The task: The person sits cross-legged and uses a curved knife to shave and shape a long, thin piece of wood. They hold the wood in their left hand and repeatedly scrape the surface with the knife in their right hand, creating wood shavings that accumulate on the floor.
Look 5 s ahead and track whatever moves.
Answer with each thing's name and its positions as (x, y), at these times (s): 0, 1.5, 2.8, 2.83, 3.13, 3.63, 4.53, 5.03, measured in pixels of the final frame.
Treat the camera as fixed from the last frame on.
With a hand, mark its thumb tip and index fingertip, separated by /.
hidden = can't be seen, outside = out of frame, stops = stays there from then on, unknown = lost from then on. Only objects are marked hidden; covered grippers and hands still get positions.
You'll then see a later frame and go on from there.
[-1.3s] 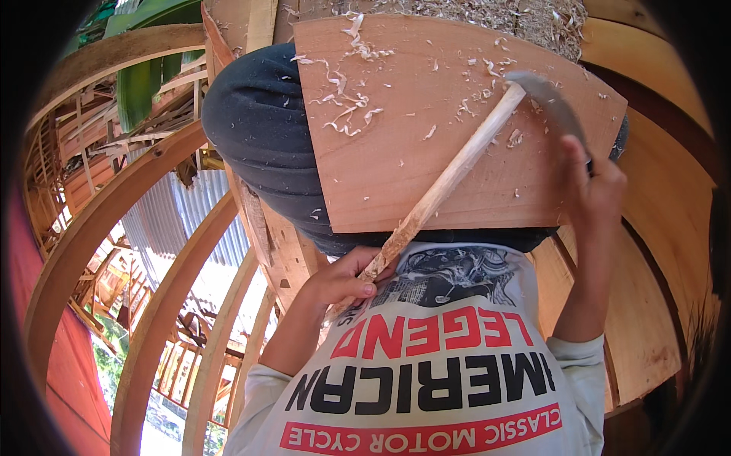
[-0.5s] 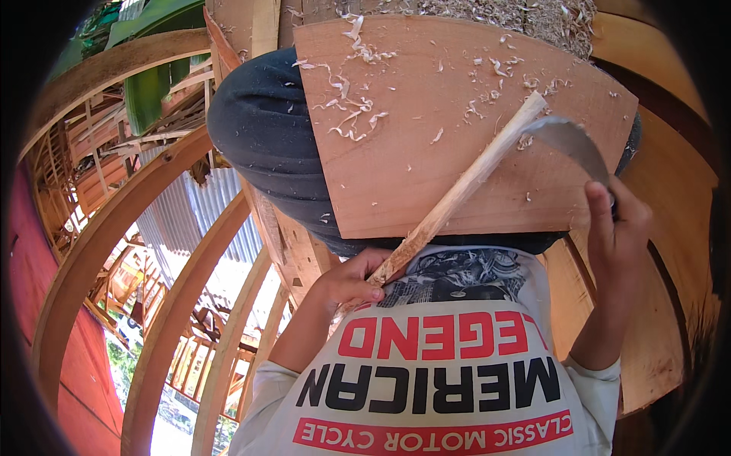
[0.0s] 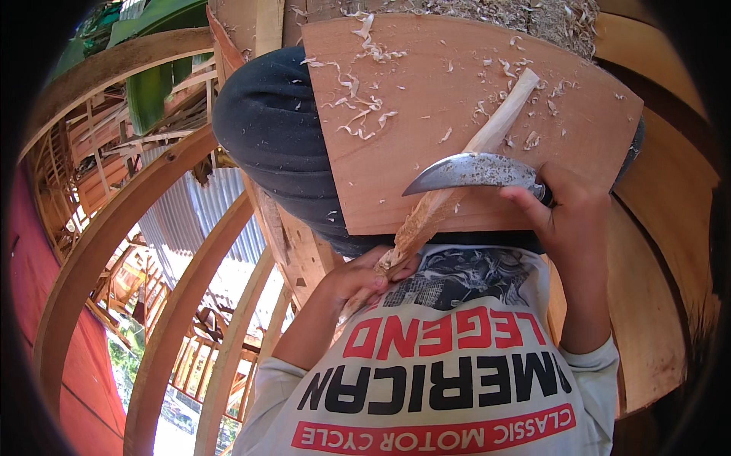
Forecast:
long tapered piece of wood: (443, 196) (451, 218) (455, 231) (452, 228) (445, 230) (434, 226) (460, 168) (573, 97)
curved knife: (498, 172) (585, 126) (644, 125) (643, 124) (566, 151) (535, 157) (612, 177) (607, 170)
left hand: (380, 280)/(409, 267) (406, 304)/(411, 279) (396, 316)/(414, 268) (398, 313)/(415, 266) (393, 322)/(409, 276) (390, 314)/(396, 265) (429, 294)/(398, 230) (517, 248)/(472, 161)
right hand: (500, 190)/(542, 189) (602, 135)/(614, 169) (627, 135)/(631, 181) (632, 134)/(636, 180) (565, 179)/(585, 202) (550, 186)/(571, 202) (595, 203)/(562, 215) (576, 199)/(568, 228)

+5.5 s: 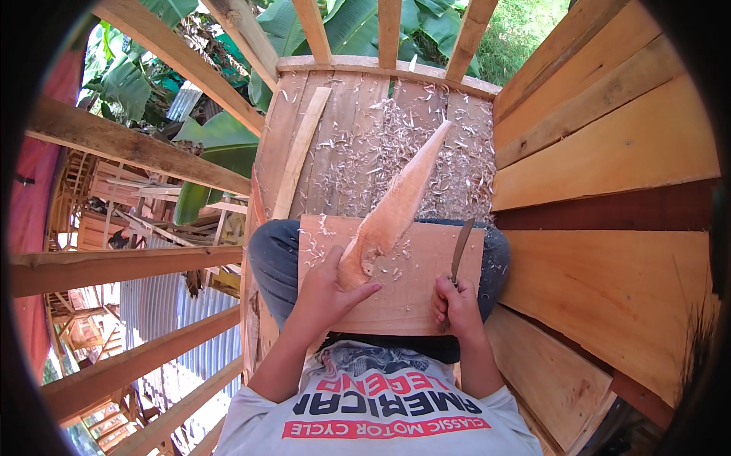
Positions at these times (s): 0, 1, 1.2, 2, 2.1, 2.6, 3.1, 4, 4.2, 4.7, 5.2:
long tapered piece of wood: (388, 219) (383, 224) (380, 224) (336, 283) (336, 285) (342, 292) (348, 299) (353, 292) (349, 300) (353, 284) (353, 298)
curved knife: (459, 253) (418, 252) (424, 239) (368, 291) (366, 292) (371, 294) (424, 235) (371, 296) (389, 270) (373, 283) (401, 255)
left hand: (376, 289)/(345, 251) (374, 276)/(360, 238) (367, 281)/(353, 249) (324, 343)/(306, 328) (323, 345)/(301, 334) (327, 347)/(295, 321) (333, 347)/(297, 314) stops
right hand: (438, 277)/(442, 297) (403, 267)/(398, 277) (410, 261)/(410, 270) (374, 297)/(402, 305) (374, 299)/(403, 307) (374, 301)/(404, 299) (416, 250)/(446, 258) (375, 302)/(407, 298) (392, 272)/(424, 268) (380, 290)/(411, 287) (399, 265)/(432, 272)

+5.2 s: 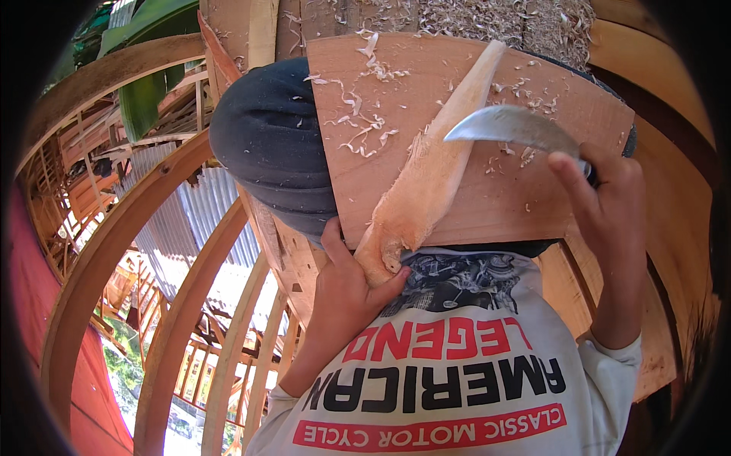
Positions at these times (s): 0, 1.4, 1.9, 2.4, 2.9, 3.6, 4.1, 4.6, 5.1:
long tapered piece of wood: (426, 182) (419, 180) (417, 179) (411, 174) (414, 174) (363, 208) (389, 213) (397, 194) (405, 183)
curved knife: (531, 130) (553, 26) (500, 74) (504, 42) (518, 15) (457, 179) (446, 174) (462, 142) (478, 115)
left hand: (404, 267)/(334, 219) (402, 263)/(333, 218) (401, 265)/(335, 220) (405, 260)/(341, 214) (405, 260)/(347, 217) (353, 293)/(341, 229) (338, 286)/(381, 287) (347, 278)/(383, 289) (360, 266)/(388, 269)
right hand: (543, 162)/(574, 170) (566, 57)/(599, 79) (508, 110)/(550, 113) (522, 70)/(565, 81) (538, 55)/(582, 79) (481, 212)/(518, 204) (472, 203)/(511, 197) (478, 169)/(525, 171) (488, 138)/(539, 136)

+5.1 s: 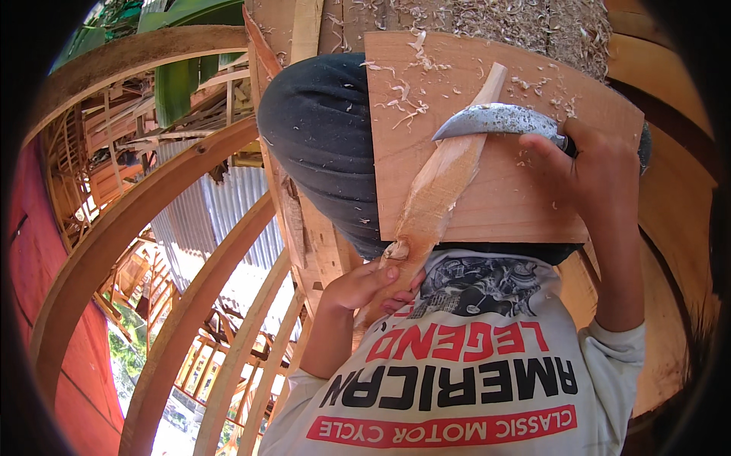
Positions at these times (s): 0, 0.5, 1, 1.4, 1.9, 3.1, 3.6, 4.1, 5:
long tapered piece of wood: (437, 188) (444, 201) (451, 198) (450, 204) (477, 230) (464, 237) (470, 243) (480, 240) (483, 242)
curved knife: (514, 121) (589, 114) (547, 102) (569, 134) (639, 77) (565, 167) (549, 202) (580, 195) (652, 134)
left hand: (388, 268)/(415, 274) (384, 274)/(418, 281) (403, 275)/(427, 283) (407, 286)/(422, 279) (425, 308)/(425, 292) (429, 321)/(401, 299) (430, 318)/(399, 293) stops
right hand: (523, 141)/(570, 145) (603, 140)/(617, 165) (557, 126)/(591, 135) (583, 165)/(603, 179) (643, 107)/(650, 132) (577, 201)/(602, 214) (558, 225)/(589, 233) (587, 221)/(611, 235) (646, 159)/(651, 198)

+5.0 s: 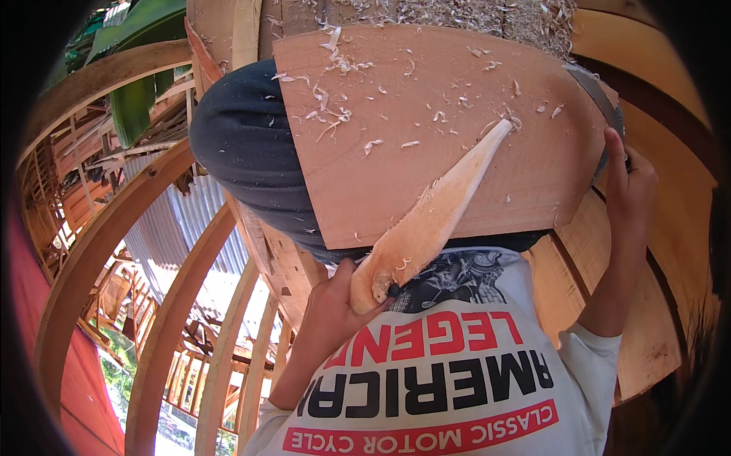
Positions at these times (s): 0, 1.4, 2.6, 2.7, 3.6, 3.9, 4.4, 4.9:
long tapered piece of wood: (432, 221) (427, 239) (357, 58) (364, 43) hidden hidden hidden outside
curved knife: (601, 100) (542, 147) (477, 141) (483, 135) (595, 77) (601, 76) (602, 72) (593, 69)
left hand: (391, 298)/(360, 278) (380, 311)/(378, 276) (376, 178)/(326, 151) (385, 167)/(334, 131) (649, 138)/(566, 117) (648, 131)/(576, 132) (604, 110)/(537, 24) (551, 116)/(461, 27)
right hand: (594, 125)/(605, 164) (540, 169)/(565, 197) (474, 169)/(479, 180) (477, 164)/(481, 176) (575, 118)/(568, 122) (584, 119)/(576, 118) (587, 115)/(581, 110) (587, 109)/(578, 108)

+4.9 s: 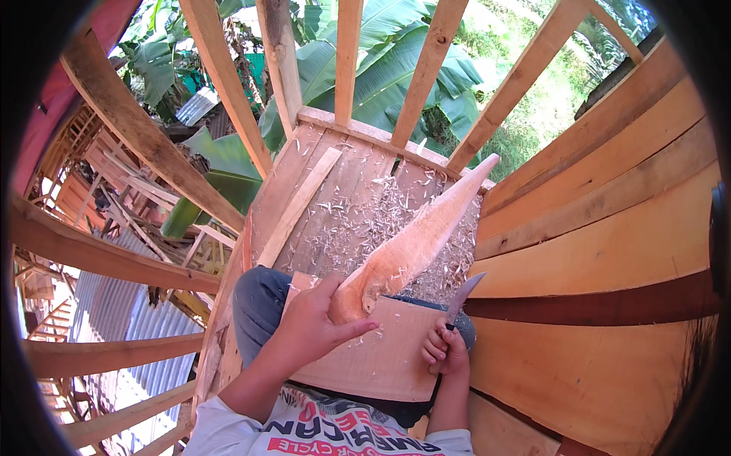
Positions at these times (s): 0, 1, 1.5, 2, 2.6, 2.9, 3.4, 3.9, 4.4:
long tapered piece of wood: (400, 256) (383, 331) (376, 333) (375, 332) (368, 335) (375, 335) (366, 342) (321, 352) (317, 374)
curved knife: (458, 302) (413, 360) (415, 348) (435, 333) (411, 348) (454, 336) (435, 342) (393, 362) (367, 365)
left hand: (376, 325)/(349, 285) (339, 367)/(347, 333) (340, 366)/(346, 332) (338, 366)/(343, 333) (337, 367)/(342, 333) (338, 370)/(343, 333) (299, 385)/(304, 347) (269, 416)/(257, 389) (279, 432)/(260, 411)
right hand: (449, 331)/(445, 333) (418, 370)/(427, 385) (419, 357)/(439, 372) (435, 345)/(453, 367) (430, 351)/(446, 371) (453, 347)/(457, 369) (437, 356)/(445, 373) (401, 375)/(417, 387) (384, 372)/(408, 384)

